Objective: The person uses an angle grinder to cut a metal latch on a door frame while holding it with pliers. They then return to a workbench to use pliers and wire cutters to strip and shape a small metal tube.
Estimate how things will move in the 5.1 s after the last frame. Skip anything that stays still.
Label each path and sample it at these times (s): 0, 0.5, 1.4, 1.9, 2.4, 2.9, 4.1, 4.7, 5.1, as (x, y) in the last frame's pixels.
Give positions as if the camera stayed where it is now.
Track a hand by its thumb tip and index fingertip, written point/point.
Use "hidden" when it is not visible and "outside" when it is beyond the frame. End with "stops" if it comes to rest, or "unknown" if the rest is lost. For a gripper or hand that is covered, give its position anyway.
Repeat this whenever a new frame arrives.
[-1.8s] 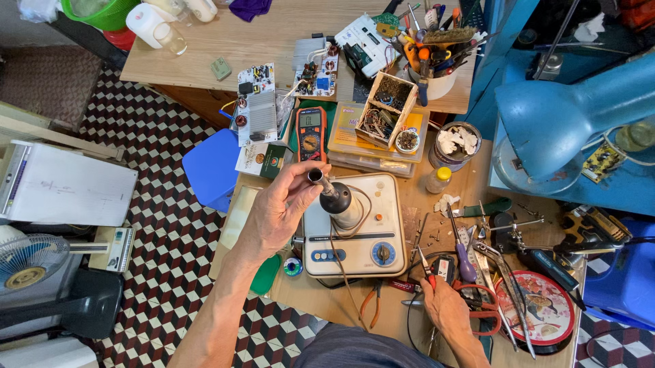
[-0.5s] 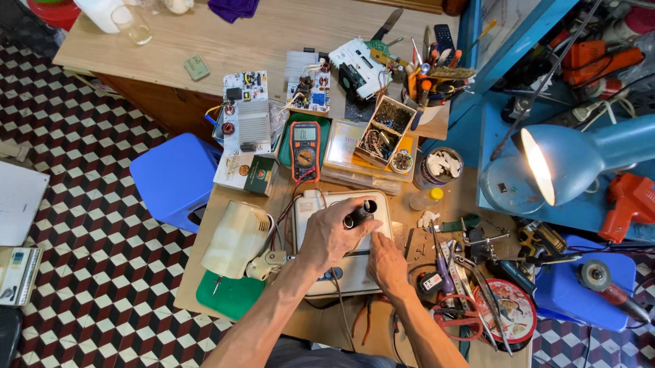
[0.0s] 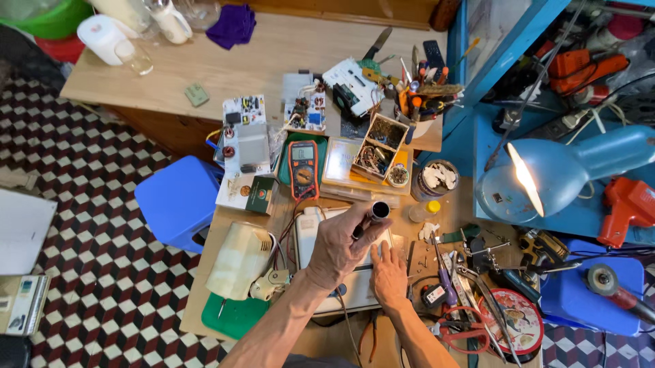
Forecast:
chrome metal tube: (370, 218) (374, 222) (372, 249) (388, 247) (392, 246) (383, 246) (377, 249) (358, 254) (363, 241)
left hand: (388, 222)/(374, 211) (397, 233)/(384, 214) (368, 219)/(367, 187) (379, 227)/(377, 192) (385, 229)/(380, 184) (391, 236)/(383, 191) (384, 218)/(387, 182) (383, 220)/(377, 188) (375, 219)/(378, 183)
right hand: (377, 267)/(374, 244) (393, 259)/(406, 241) (350, 246)/(357, 232) (361, 248)/(367, 226) (360, 246)/(366, 225) (361, 244)/(365, 223) (425, 224)/(425, 199) (384, 220)/(382, 183) (377, 221)/(378, 184)

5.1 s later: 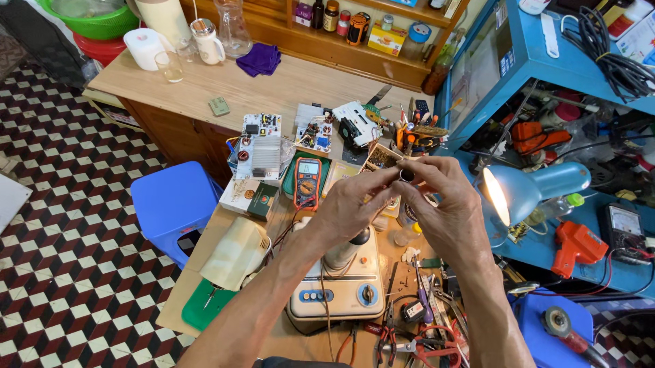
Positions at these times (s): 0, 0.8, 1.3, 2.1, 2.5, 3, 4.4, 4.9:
chrome metal tube: (389, 196) (390, 194) (395, 193) (405, 198) (417, 204) (435, 211) (401, 217) (383, 215)
red-handled pliers: (387, 339) (387, 339) (387, 339) (387, 339) (387, 339) (387, 339) (391, 335) (442, 235)
small black plastic cap: hidden (408, 168) (410, 174) (508, 294) hidden hidden hidden hidden
left hand: (392, 194)/(397, 167) (397, 203)/(395, 179) (403, 202)/(398, 180) (415, 198)/(403, 177) (425, 195)/(412, 190) (444, 198)/(429, 191) (413, 212)/(401, 198) (397, 215)/(390, 203)
right hand: (397, 189)/(401, 161) (399, 182)/(406, 159) (399, 190)/(405, 164) (502, 298)/(518, 288) (429, 347)/(436, 342) (476, 347)/(487, 345) (393, 351)/(412, 347) (445, 273)/(464, 234)

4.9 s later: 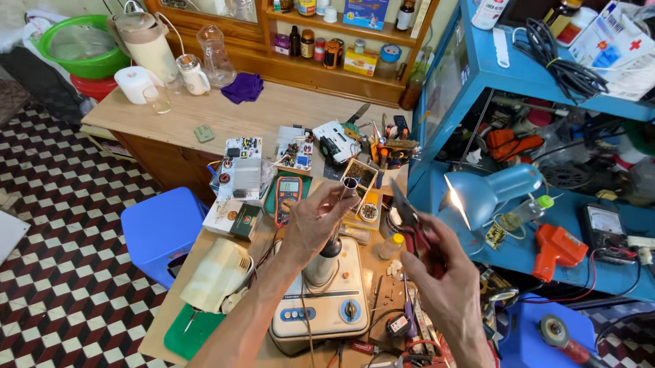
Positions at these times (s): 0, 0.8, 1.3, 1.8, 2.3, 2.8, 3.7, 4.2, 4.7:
chrome metal tube: (343, 204) (343, 200) (345, 197) (347, 200) (368, 209) (368, 207) (369, 212) stops
red-handled pliers: (412, 227) (400, 195) (373, 197) (397, 187) (474, 197) (392, 212) (389, 215) (404, 212) (393, 216)
left hand: (355, 202)/(350, 193) (356, 202)/(354, 184) (358, 199)/(358, 185) (361, 205)/(355, 191) (383, 206)/(372, 226) (382, 206)/(369, 226) (384, 206)/(374, 221) (388, 203)/(381, 217) (385, 204)/(373, 224)
right hand: (405, 256)/(422, 216) (391, 208)/(398, 179) (364, 218)/(366, 177) (379, 204)/(396, 162) (426, 201)/(457, 167) (370, 227)/(376, 184) (371, 229)/(381, 185) (391, 222)/(397, 177) (385, 239)/(380, 189)

